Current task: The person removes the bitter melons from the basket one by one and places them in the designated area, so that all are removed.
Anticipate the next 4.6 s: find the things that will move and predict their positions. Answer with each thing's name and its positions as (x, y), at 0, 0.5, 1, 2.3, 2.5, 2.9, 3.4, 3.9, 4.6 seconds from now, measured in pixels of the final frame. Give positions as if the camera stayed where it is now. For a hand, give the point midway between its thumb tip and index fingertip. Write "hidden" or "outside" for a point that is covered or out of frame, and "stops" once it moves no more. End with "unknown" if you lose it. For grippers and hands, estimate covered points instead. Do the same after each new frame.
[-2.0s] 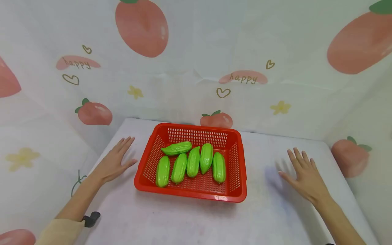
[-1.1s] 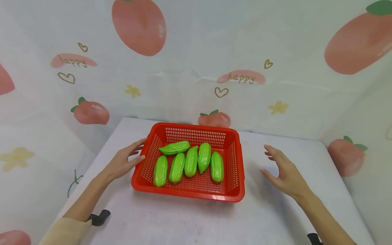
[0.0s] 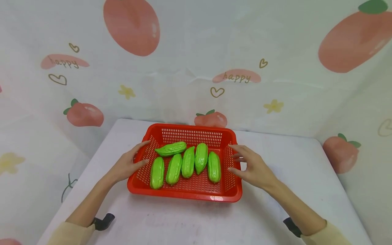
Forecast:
green bitter melon: (214, 167) (214, 167) (214, 167) (206, 168) (206, 168) (207, 160) (209, 154) (222, 146) (245, 141)
right hand: (227, 159) (217, 159) (209, 158) (201, 166) (201, 167) (202, 160) (205, 153) (217, 144) (244, 138)

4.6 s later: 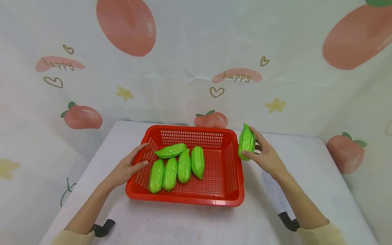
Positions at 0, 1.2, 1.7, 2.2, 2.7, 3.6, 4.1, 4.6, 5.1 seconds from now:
green bitter melon: (247, 143) (261, 143) (258, 145) (253, 145) stops
right hand: (245, 140) (262, 140) (259, 142) (260, 140) (261, 137) (233, 144) (216, 148) (205, 149) (199, 155)

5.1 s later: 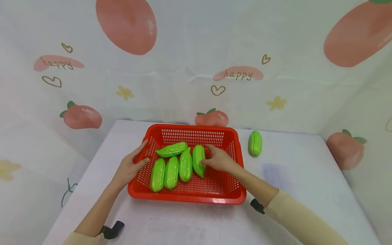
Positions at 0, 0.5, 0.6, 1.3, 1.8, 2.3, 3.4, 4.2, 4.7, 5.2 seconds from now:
green bitter melon: (198, 161) (198, 158) (198, 157) (200, 153) (206, 146) (225, 142) (264, 137) (271, 138) (269, 145) (270, 146)
right hand: (201, 153) (193, 156) (193, 155) (196, 150) (203, 141) (222, 137) (265, 132) (273, 134) (271, 140) (274, 140)

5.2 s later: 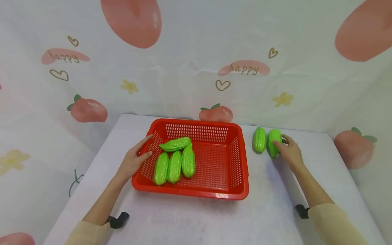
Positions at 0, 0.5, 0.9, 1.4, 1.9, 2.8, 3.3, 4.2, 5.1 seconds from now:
green bitter melon: (189, 161) (189, 161) (189, 161) (189, 161) (189, 161) (189, 161) (189, 161) (189, 161) (193, 150)
right hand: (280, 138) (285, 131) (267, 129) (245, 134) (226, 143) (197, 155) (189, 159) (184, 160) (190, 149)

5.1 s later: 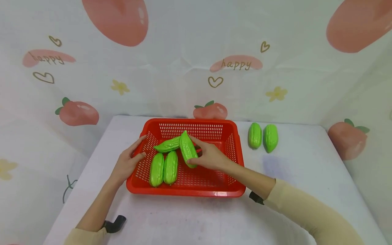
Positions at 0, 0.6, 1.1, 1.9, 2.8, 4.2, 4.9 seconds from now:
green bitter melon: (188, 150) (199, 143) (214, 138) (244, 131) (272, 131) (283, 136) (283, 136)
right hand: (185, 149) (197, 141) (213, 138) (244, 131) (273, 128) (285, 135) (289, 134)

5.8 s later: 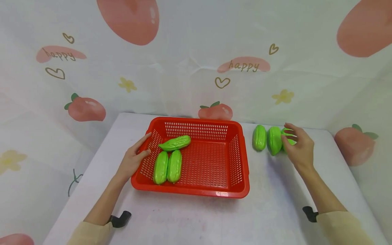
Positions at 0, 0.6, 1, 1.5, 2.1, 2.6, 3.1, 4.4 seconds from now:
right hand: (284, 131) (263, 129) (251, 128) (236, 128) (218, 133) (209, 130) (197, 125) (177, 123)

